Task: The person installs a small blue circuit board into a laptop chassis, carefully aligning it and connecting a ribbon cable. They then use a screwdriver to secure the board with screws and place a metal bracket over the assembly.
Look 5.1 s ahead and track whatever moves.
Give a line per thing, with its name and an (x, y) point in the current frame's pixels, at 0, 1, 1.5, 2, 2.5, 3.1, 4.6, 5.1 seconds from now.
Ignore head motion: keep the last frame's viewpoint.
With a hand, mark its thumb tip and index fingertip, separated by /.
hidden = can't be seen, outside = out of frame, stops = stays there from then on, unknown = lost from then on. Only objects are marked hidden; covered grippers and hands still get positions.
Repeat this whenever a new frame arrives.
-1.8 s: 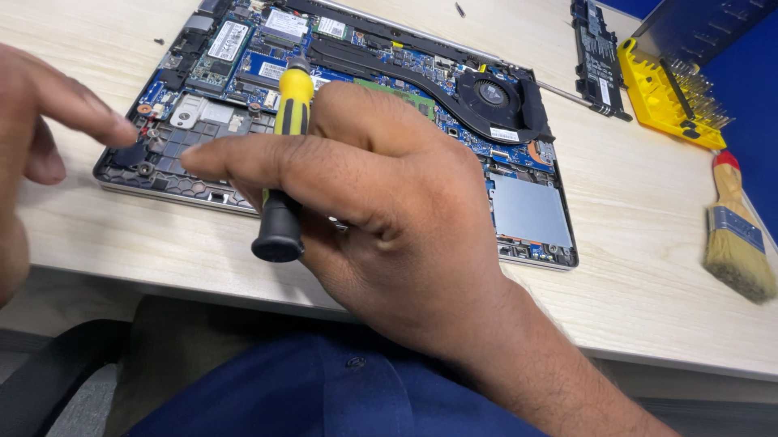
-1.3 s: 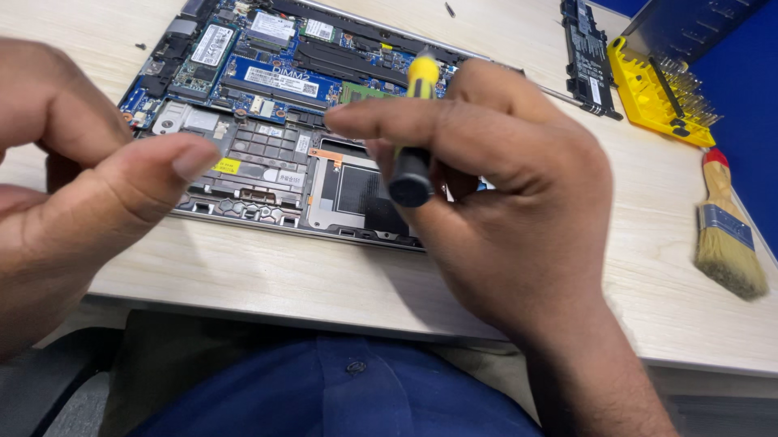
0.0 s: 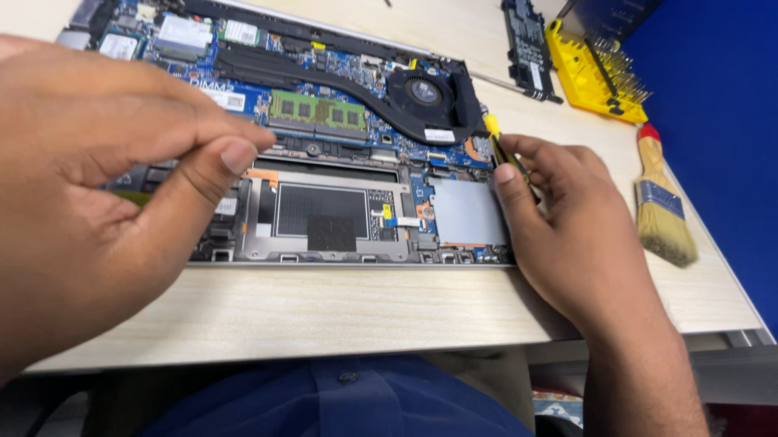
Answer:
yellow and black screwdriver: (503, 153) (460, 127) stops
silver touchpad button board with ribbon cable: hidden hidden outside (367, 98) (321, 144) (315, 145) (305, 169) (311, 172)
left hand: (254, 140)/(257, 142) (212, 162)/(246, 116) (202, 117)/(223, 87) (209, 98)/(209, 62) (226, 131)/(219, 108) (219, 140)/(210, 123) (231, 167)/(225, 153) (218, 164)/(201, 154)
right hand: (500, 174)/(506, 145) (495, 12)/(519, 5) outside (446, 112)/(444, 51) (403, 147)/(389, 89) (395, 145)/(390, 87) (397, 194)/(384, 172) (400, 189)/(397, 166)

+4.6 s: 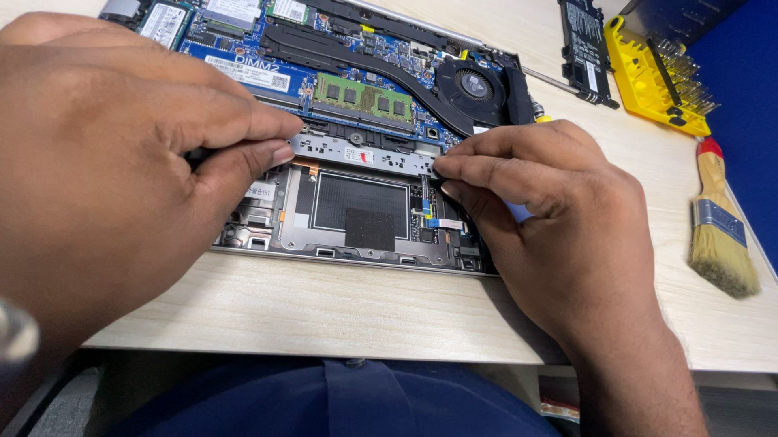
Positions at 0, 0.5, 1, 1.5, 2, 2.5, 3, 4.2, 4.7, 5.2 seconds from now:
silver touchpad button board with ribbon cable: (363, 155) (370, 159) (371, 159) (369, 161) (367, 165) (373, 168) (375, 164) stops
left hand: (290, 147)/(285, 131) (278, 142)/(263, 130) (304, 177)/(290, 148) (310, 186)/(292, 158) (335, 205)/(309, 160) (353, 243)/(338, 157) (382, 269)/(344, 172) (378, 245)/(348, 170) (371, 235)/(344, 169) (373, 240)/(346, 170)
right hand: (453, 191)/(443, 167) (459, 186)/(459, 162) (458, 189)/(453, 172) (460, 194)/(453, 172) (459, 199)/(452, 178) (456, 199)/(449, 181) (446, 196)/(465, 196) (439, 203)/(420, 185) (429, 190)/(420, 187) (445, 188)/(415, 185)

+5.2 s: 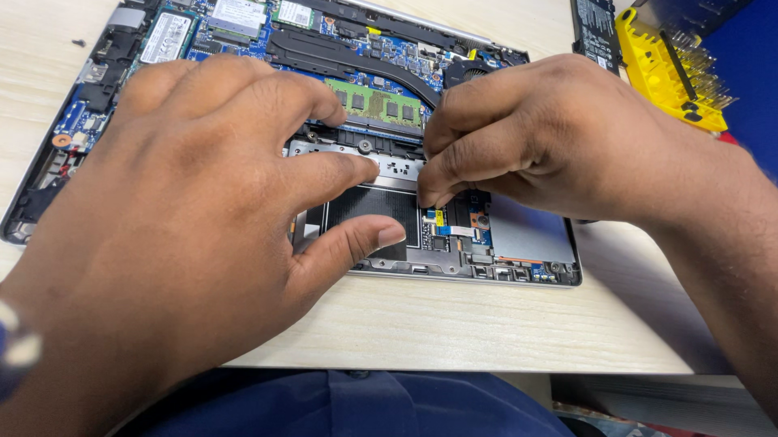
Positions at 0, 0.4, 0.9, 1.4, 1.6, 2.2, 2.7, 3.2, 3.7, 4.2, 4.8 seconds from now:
left hand: (386, 250)/(355, 178) (385, 251)/(354, 178) (376, 249)/(351, 177) (398, 247)/(343, 185) (398, 245)/(347, 190) (403, 238)/(344, 193) (394, 242)/(344, 197) (393, 252)/(370, 182) (393, 250)/(368, 185) (395, 251)/(365, 187) (379, 243)/(358, 171)
right hand: (456, 192)/(426, 190) (455, 196)/(423, 185) (458, 196)/(426, 188) (457, 210)/(423, 201) (457, 214)/(424, 204) (451, 209)/(425, 206) (480, 171)/(481, 149) (465, 237)/(468, 211) (433, 285)/(444, 232) (423, 286)/(442, 230) (508, 222)/(541, 157)

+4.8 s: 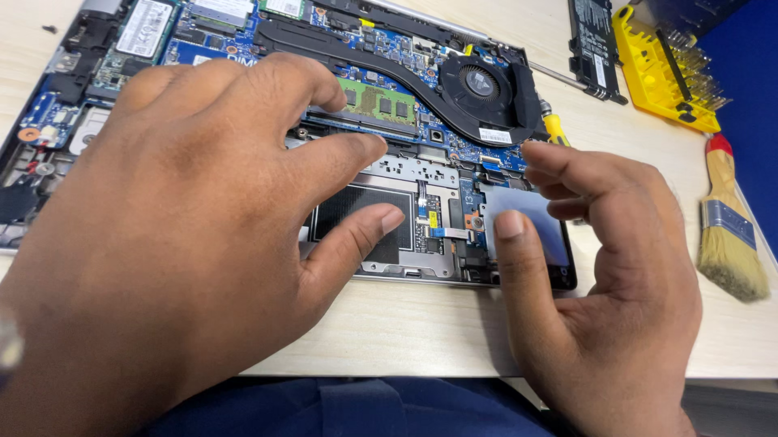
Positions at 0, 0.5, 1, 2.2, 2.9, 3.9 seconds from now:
yellow and black screwdriver: (556, 131) (556, 131) hidden (590, 157) outside outside
left hand: (379, 231)/(359, 158) (279, 209)/(238, 131) (266, 255)/(219, 222) (243, 257)/(205, 213) (106, 258)/(77, 236) (49, 294)/(14, 264)
right hand: (508, 214)/(543, 149) (498, 192)/(606, 90) (331, 220)/(332, 189) (623, 182)/(639, 150) (7, 84)/(36, 2) outside

